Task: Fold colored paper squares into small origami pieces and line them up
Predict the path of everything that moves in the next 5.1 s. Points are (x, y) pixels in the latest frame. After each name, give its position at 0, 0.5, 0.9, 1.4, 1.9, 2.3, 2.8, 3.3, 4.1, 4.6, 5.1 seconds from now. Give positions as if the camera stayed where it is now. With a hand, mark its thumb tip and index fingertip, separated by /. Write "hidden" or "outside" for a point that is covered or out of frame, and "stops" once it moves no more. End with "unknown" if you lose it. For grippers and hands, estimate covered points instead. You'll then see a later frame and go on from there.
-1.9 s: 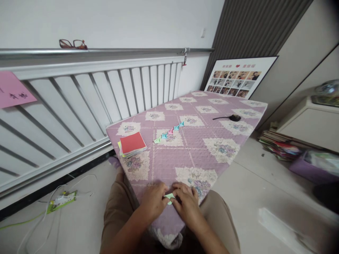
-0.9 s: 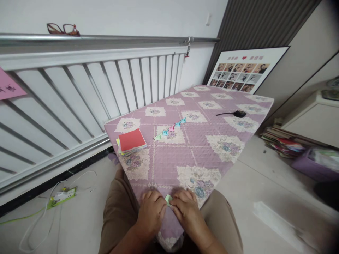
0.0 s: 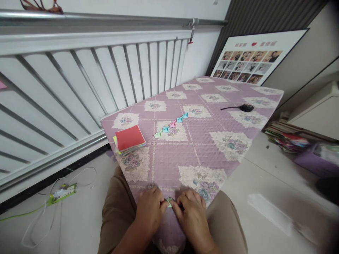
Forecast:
light green origami piece: (169, 202) (170, 203) (171, 206) (171, 217) (172, 221) (173, 217) (172, 208) (173, 206) (169, 203) (173, 206) (178, 201)
left hand: (164, 201)/(163, 203) (164, 201)/(164, 200) (163, 207)/(167, 210) (163, 212)/(167, 213) (167, 209)/(169, 213) (164, 207)/(168, 211) (158, 202)/(161, 205) (161, 205)/(168, 195) (163, 203)/(169, 196) (164, 203)/(171, 198) (166, 200)/(172, 198)
right hand: (174, 200)/(178, 207) (174, 201)/(176, 200) (176, 208)/(177, 207) (177, 211)/(177, 213) (174, 212)/(171, 214) (180, 208)/(178, 212) (184, 203)/(184, 207) (183, 201)/(181, 203) (175, 196)/(169, 195) (181, 196)/(176, 191) (195, 170)/(192, 169)

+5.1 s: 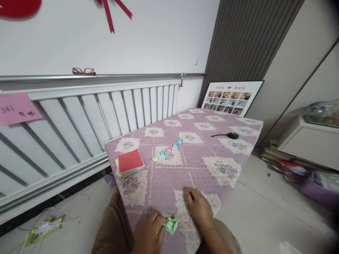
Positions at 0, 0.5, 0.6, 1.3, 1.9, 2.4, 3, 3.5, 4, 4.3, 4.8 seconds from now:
light green origami piece: (171, 225) (177, 183) (178, 174) (188, 148) (188, 145) stops
left hand: (161, 226)/(167, 225) (170, 187)/(173, 185) (173, 177)/(175, 175) (184, 151)/(185, 150) (185, 147)/(185, 146) (185, 147)/(185, 144) (184, 167)/(187, 166) (141, 169)/(142, 162) (135, 167)/(136, 162) (133, 162)/(135, 163) (137, 170)/(138, 171)
right hand: (188, 193)/(185, 193) (192, 174)/(190, 174) (194, 168)/(192, 169) (195, 161)/(192, 162) (193, 160)/(190, 163) (193, 159)/(190, 162) (192, 158)/(189, 161) (187, 162)/(186, 165) (181, 168)/(180, 169) (181, 167)/(180, 167) (176, 170)/(175, 166)

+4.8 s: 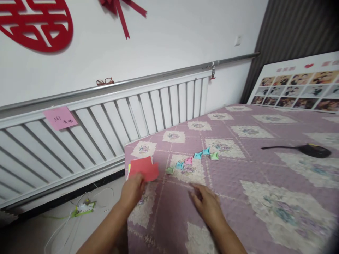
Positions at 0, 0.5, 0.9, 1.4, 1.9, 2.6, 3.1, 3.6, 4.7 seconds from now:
red paper square: (145, 171) (169, 215) (173, 220) (173, 219) (172, 219) (172, 219) (171, 220) (168, 221) (172, 223)
left hand: (142, 183)/(144, 183) (163, 236)/(167, 227) (156, 231)/(157, 216) (164, 244)/(168, 217) outside/(174, 225) outside/(175, 224) outside/(159, 222) outside/(159, 221) (161, 240)/(165, 242)
right hand: (192, 193)/(191, 187) (188, 227)/(181, 226) (189, 229)/(185, 217) (188, 217)/(185, 199) (189, 216)/(185, 198) outside/(164, 214) (185, 243)/(183, 213) (174, 232)/(166, 213) (177, 232)/(175, 236)

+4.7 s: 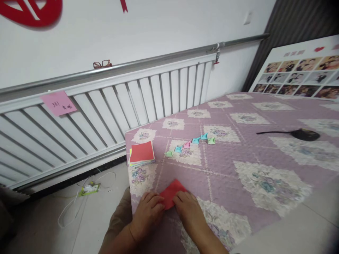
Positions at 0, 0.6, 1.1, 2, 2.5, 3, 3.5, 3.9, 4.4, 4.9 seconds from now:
red paper square: (172, 194) (170, 200) (171, 198) (171, 199) (172, 198) (174, 208) (172, 207) (174, 203) (175, 216) (166, 209)
left hand: (162, 207)/(165, 208) (156, 205)/(164, 201) (158, 214)/(160, 214) (156, 206)/(156, 206) (163, 211)/(167, 204) (161, 201)/(165, 199) (159, 207)/(167, 201) (160, 200)/(164, 203) (161, 205)/(171, 203) (164, 196)/(173, 193)
right hand: (175, 202)/(174, 204) (174, 208)/(173, 209) (172, 211)/(172, 212) (173, 203)/(176, 206) (182, 197)/(184, 198) (183, 200)/(182, 201) (183, 199)/(181, 199) (184, 192)/(181, 194) (176, 205)/(172, 195) (171, 203)/(171, 207)

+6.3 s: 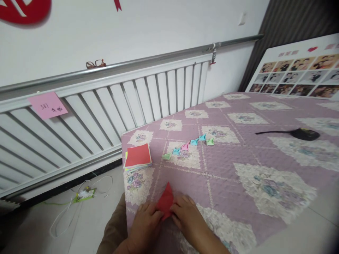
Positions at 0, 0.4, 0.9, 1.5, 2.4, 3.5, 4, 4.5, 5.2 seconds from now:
red paper square: (166, 201) (165, 201) (165, 200) (166, 199) (165, 200) (161, 224) (158, 198) (177, 157) (203, 160)
left hand: (161, 216)/(163, 217) (155, 210)/(154, 217) (155, 210)/(151, 216) (155, 211)/(158, 209) (155, 231)/(162, 212) (154, 242)/(160, 237) (155, 203)/(157, 205) (178, 162)/(178, 164) (201, 162)/(200, 162)
right hand: (173, 214)/(170, 214) (172, 208)/(173, 211) (170, 205)/(174, 209) (172, 205)/(174, 203) (169, 208)/(172, 208) (156, 244)/(155, 244) (163, 215)/(162, 215) (186, 185)/(186, 186) (222, 159)/(216, 161)

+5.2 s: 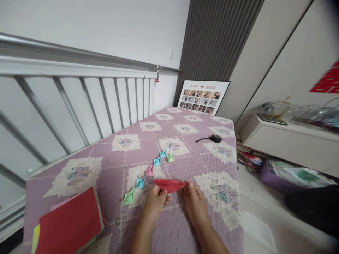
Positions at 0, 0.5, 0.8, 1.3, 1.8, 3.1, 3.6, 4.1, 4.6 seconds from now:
red paper square: (171, 186) (175, 194) (172, 190) (175, 193) (176, 194) (172, 193) (174, 190) (170, 192) (167, 195)
left hand: (169, 189)/(167, 188) (172, 195)/(172, 194) (172, 188)/(171, 191) (171, 190)/(170, 193) (170, 191)/(167, 188) (169, 191)/(170, 193) (168, 193)/(174, 186) (164, 194)/(165, 182) (165, 192)/(168, 186)
right hand: (190, 181)/(183, 183) (182, 186)/(180, 188) (177, 189)/(176, 192) (178, 188)/(177, 192) (177, 189)/(179, 188) (176, 192)/(173, 187) (176, 194)/(173, 187) (176, 194)/(171, 188) (176, 199)/(168, 190)

